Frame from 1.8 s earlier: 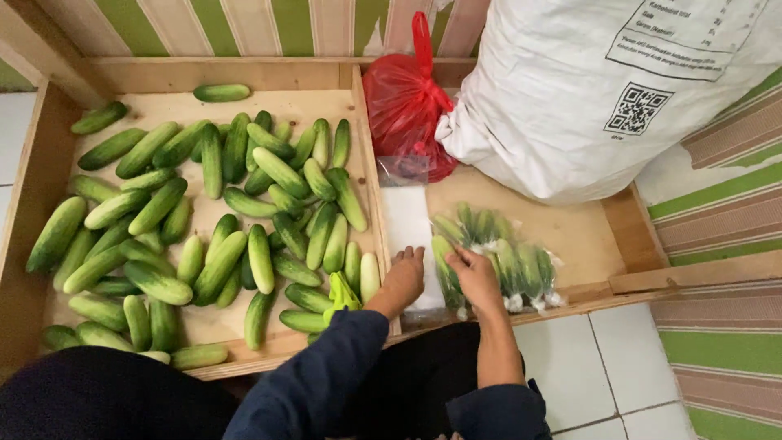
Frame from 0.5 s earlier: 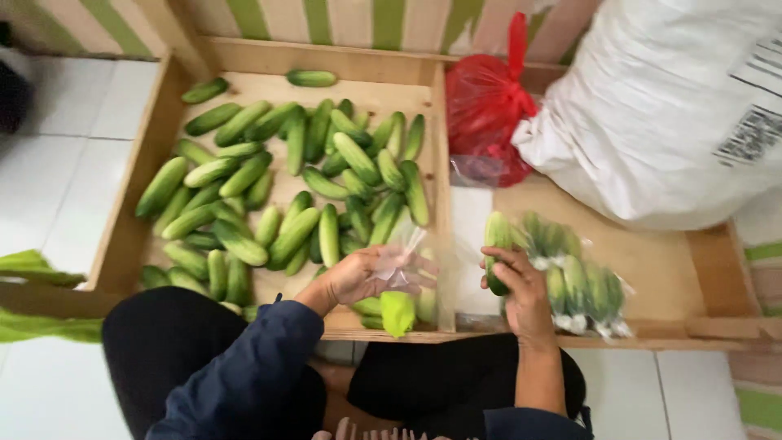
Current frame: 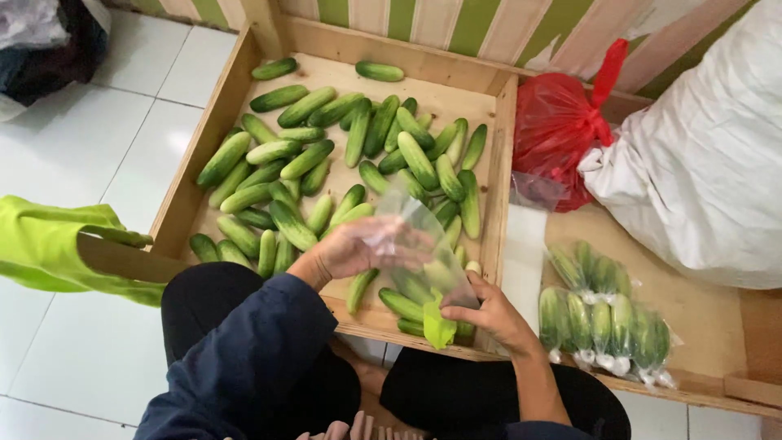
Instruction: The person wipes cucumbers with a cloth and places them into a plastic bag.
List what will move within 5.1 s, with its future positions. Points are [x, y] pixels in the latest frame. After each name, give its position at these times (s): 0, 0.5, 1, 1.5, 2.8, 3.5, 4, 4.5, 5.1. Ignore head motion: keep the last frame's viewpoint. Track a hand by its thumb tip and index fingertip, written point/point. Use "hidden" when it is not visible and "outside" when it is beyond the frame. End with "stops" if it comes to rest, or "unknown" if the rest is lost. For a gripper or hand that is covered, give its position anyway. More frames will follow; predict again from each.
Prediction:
pale green cucumber with dark end: [468, 299] [455, 276] [451, 274] [450, 274] [454, 281] [443, 279] [440, 276] [457, 285] [441, 294]
small clear plastic bag: [418, 248] [427, 249] [409, 246] [421, 263] [403, 258] [417, 261] [411, 267] [437, 293] [436, 309]
left hand: [395, 225]/[412, 232] [353, 224]/[399, 230] [420, 249]/[418, 255] [427, 255]/[422, 260] [415, 245]/[414, 249] [426, 257]/[432, 262] [446, 283]/[448, 314] [439, 311]/[441, 292] [450, 286]/[458, 296]
right hand: [441, 316]/[442, 302] [445, 281]/[449, 281] [440, 279]/[441, 280] [428, 284]/[432, 296] [458, 296]/[458, 273] [441, 291]/[454, 266] [441, 289]/[452, 264] [462, 280]/[479, 254] [450, 284]/[463, 251]

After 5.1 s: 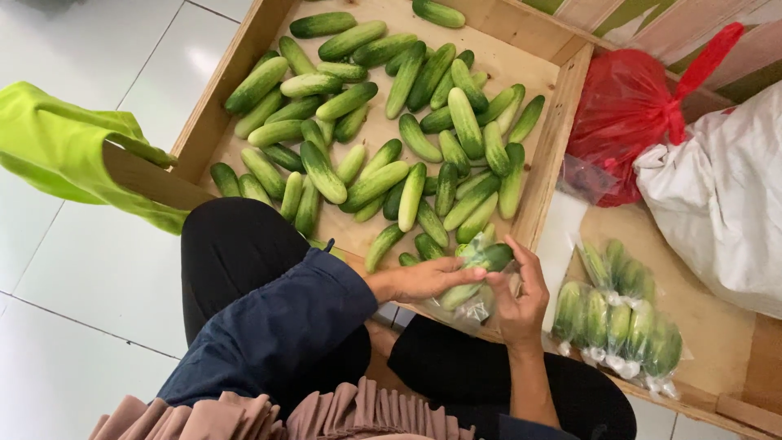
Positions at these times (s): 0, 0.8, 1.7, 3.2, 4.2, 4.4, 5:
pale green cucumber with dark end: [477, 276] [449, 303] [473, 274] [457, 277] [456, 296] [454, 295] [455, 283]
small clear plastic bag: [468, 291] [449, 312] [513, 247] [487, 247] [495, 287] [494, 284] [489, 255]
left hand: [488, 270]/[489, 280] [476, 252]/[472, 267] [475, 310]/[482, 273] [480, 284]/[479, 274] [478, 311]/[481, 294] [474, 313]/[478, 296] [473, 288]/[478, 266]
right hand: [492, 269]/[510, 236] [495, 257]/[512, 233] [496, 262]/[488, 247] [523, 257]/[523, 255] [557, 248]/[563, 263] [593, 256]/[594, 257] [516, 257]/[519, 258]

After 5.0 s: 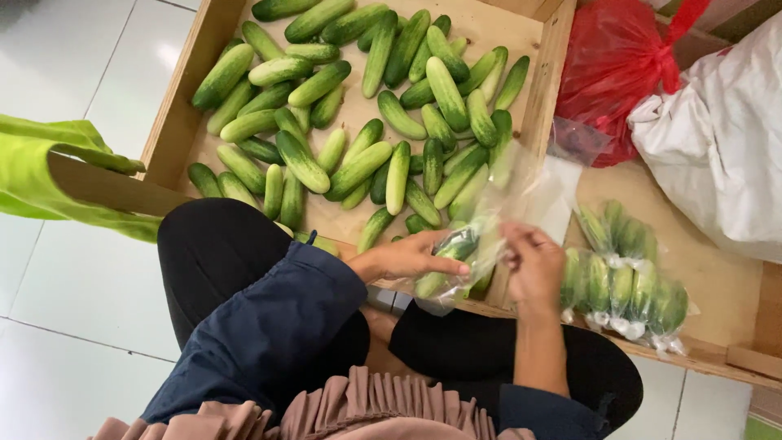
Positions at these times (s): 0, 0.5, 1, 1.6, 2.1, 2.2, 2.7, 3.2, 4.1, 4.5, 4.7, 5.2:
pale green cucumber with dark end: [446, 262] [432, 221] [439, 227] [445, 278] [430, 291] [430, 292] [443, 290] [440, 279] [431, 289] [419, 292] stops
small clear plastic bag: [479, 230] [444, 170] [461, 177] [471, 257] [444, 277] [443, 277] [468, 269] [471, 249] [458, 264] [452, 270] [448, 265] [449, 274]
left hand: [464, 265]/[469, 242] [459, 210]/[455, 189] [459, 226]/[459, 204] [467, 295]/[474, 274] [472, 294]/[475, 294] [471, 295]/[472, 295] [476, 259]/[488, 270] [467, 241]/[468, 264] [468, 254]/[457, 276] [467, 273]/[449, 292] [465, 262]/[451, 278] [470, 267]/[454, 282]
right hand: [508, 228]/[511, 229] [459, 246]/[460, 246] [466, 237]/[472, 212] [480, 228]/[471, 227] [468, 229]/[449, 232] [472, 231]/[458, 239] [517, 223]/[498, 232] [579, 226]/[559, 203] [468, 247]/[470, 238] [534, 232]/[532, 229] [544, 234]/[544, 214] [505, 236]/[504, 238]

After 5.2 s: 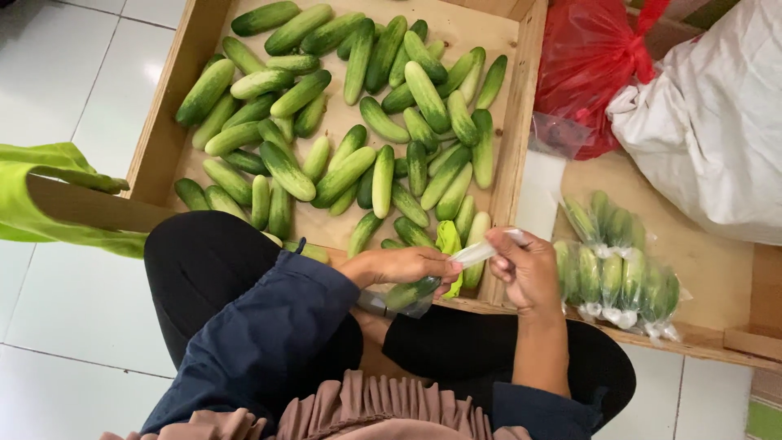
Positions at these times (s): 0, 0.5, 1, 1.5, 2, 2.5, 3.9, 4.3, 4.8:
pale green cucumber with dark end: [412, 292] [396, 283] [388, 272] [407, 272] [424, 271] [425, 268] [410, 259] [415, 259] [423, 261]
small clear plastic bag: [440, 274] [427, 264] [412, 273] [446, 273] [436, 254] [430, 262] [415, 256] [419, 258] [427, 259]
left hand: [459, 266]/[444, 282] [447, 260]/[433, 272] [456, 253]/[431, 280] [451, 271]/[455, 267] [449, 236]/[457, 228] [451, 244]/[445, 235] [439, 235]/[437, 230] [439, 245]/[443, 239] [448, 249]/[451, 240]
right hand: [493, 233]/[492, 235] [527, 238]/[534, 222] [457, 277]/[450, 264] [470, 253]/[461, 252] [464, 239]/[455, 238] [448, 246]/[448, 241] [450, 244]/[485, 202] [442, 244]/[479, 202] [453, 244]/[469, 207]

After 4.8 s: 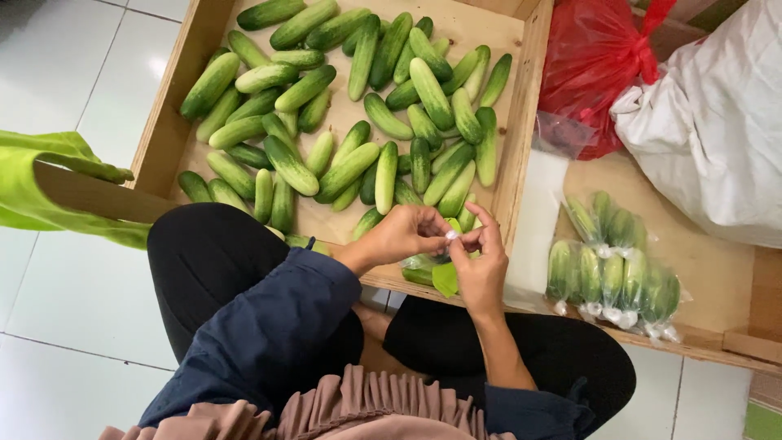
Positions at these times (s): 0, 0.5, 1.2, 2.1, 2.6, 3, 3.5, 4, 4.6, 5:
pale green cucumber with dark end: [424, 258] [433, 254] [429, 251] [537, 252] [640, 265] [610, 217] [585, 211] [590, 199] stops
small clear plastic bag: [428, 255] [442, 249] [438, 245] [546, 258] [641, 270] [608, 222] [584, 213] [592, 202] stops
small lime green cloth: [445, 274] [445, 274] [445, 274] [445, 274] [445, 274] [445, 274] [445, 274] [445, 274] [446, 234] [409, 229]
left hand: [449, 246]/[452, 238] [447, 246]/[451, 238] [445, 237]/[447, 226] [521, 255]/[552, 239] [562, 241]/[574, 217] [551, 234]/[559, 213] [557, 244]/[563, 222] [525, 217]/[538, 205] [419, 240]/[430, 230] [412, 227]/[415, 222]
right hand: [455, 241]/[470, 204] [461, 235]/[460, 223] [452, 235]/[455, 224] [593, 271]/[578, 261] [656, 285]/[658, 275] [608, 222]/[617, 205] [583, 239]/[595, 217] [547, 221]/[551, 202] [449, 266]/[445, 240] [426, 223]/[419, 216]

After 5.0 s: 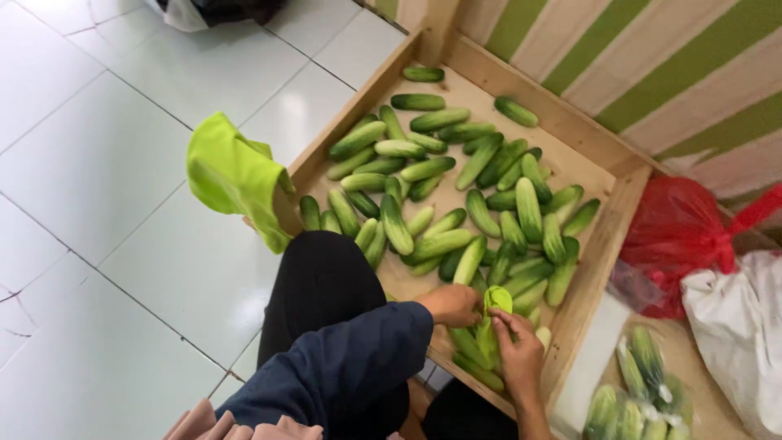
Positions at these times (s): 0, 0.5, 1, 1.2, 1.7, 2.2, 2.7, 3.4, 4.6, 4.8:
small lime green cloth: [492, 323] [477, 330] [474, 333] [475, 328] [477, 327] [516, 327] [542, 335] [509, 302] [512, 299] [509, 306]
plump green and pale cucumber: [396, 225] hidden hidden hidden hidden [479, 236] [496, 323] hidden [492, 334] [499, 344]
medium green cucumber: [428, 169] [428, 169] [456, 196] stops
left hand: [479, 318]/[479, 313] [405, 185]/[405, 184] [436, 208]/[440, 209] [398, 185]/[404, 192] [400, 199]/[396, 204] [486, 232]/[456, 214] [503, 294]/[516, 289] [496, 280]/[494, 304] [499, 290]/[493, 314] [516, 304]/[508, 314]
right hand: [497, 320]/[491, 311] [490, 332]/[484, 317] [485, 333]/[479, 319] [487, 332]/[478, 319] [486, 331]/[479, 317] [537, 327]/[540, 302] [520, 338]/[523, 318] [493, 314]/[492, 296] [522, 321]/[522, 298] [544, 328]/[541, 311]

